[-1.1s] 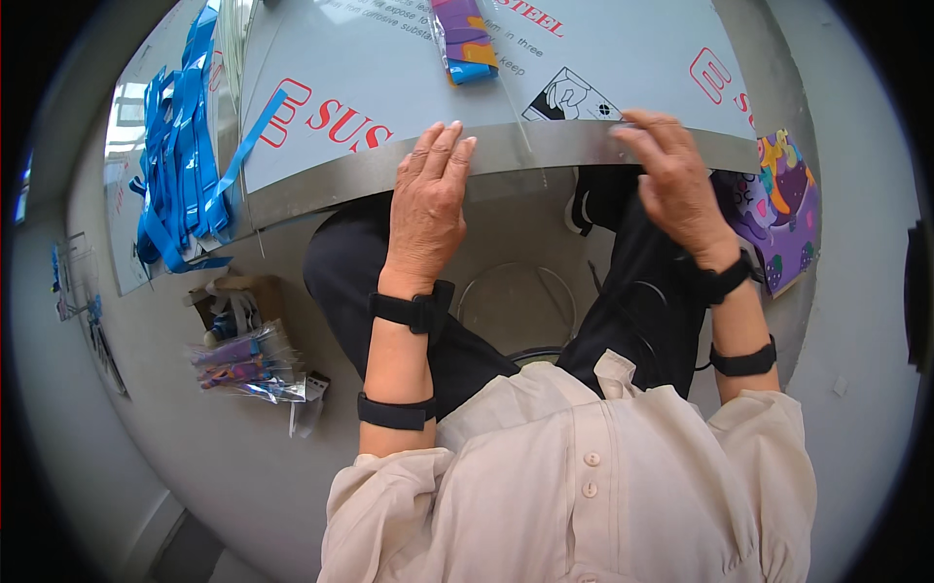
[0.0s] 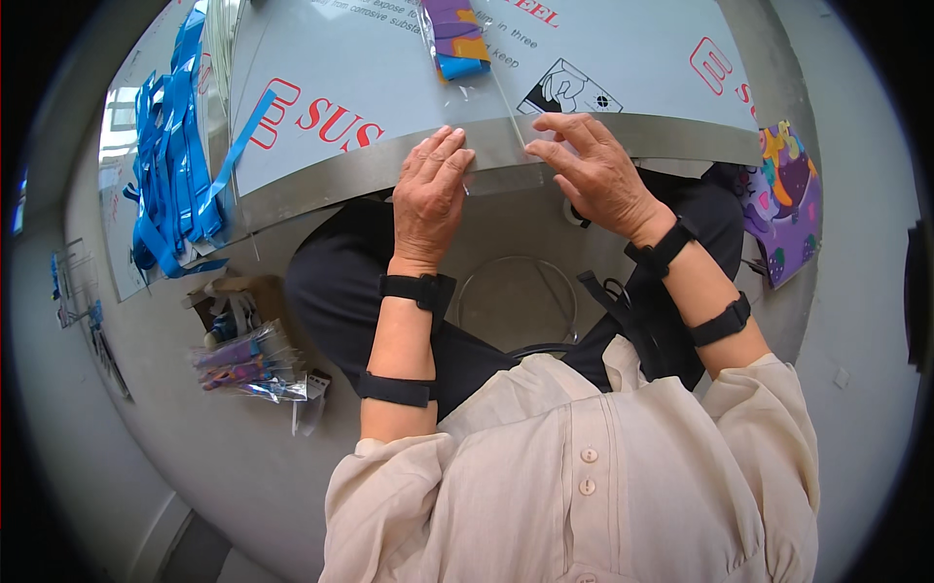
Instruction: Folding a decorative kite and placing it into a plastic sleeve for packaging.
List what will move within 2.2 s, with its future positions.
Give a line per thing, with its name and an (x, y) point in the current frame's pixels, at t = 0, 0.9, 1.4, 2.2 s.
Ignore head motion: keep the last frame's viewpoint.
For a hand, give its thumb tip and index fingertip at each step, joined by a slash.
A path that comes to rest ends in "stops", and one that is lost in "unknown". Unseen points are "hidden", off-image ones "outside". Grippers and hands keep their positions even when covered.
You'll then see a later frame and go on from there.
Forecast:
clear plastic sleeve with folded colorful kite: (464, 66) (464, 62) (464, 62) (460, 43)
left hand: (460, 170)/(469, 150) (462, 156)/(455, 161) (461, 149)/(455, 163) (512, 189)/(500, 133)
right hand: (560, 163)/(544, 153) (529, 140)/(538, 144) (525, 137)/(536, 140) (522, 183)/(506, 128)

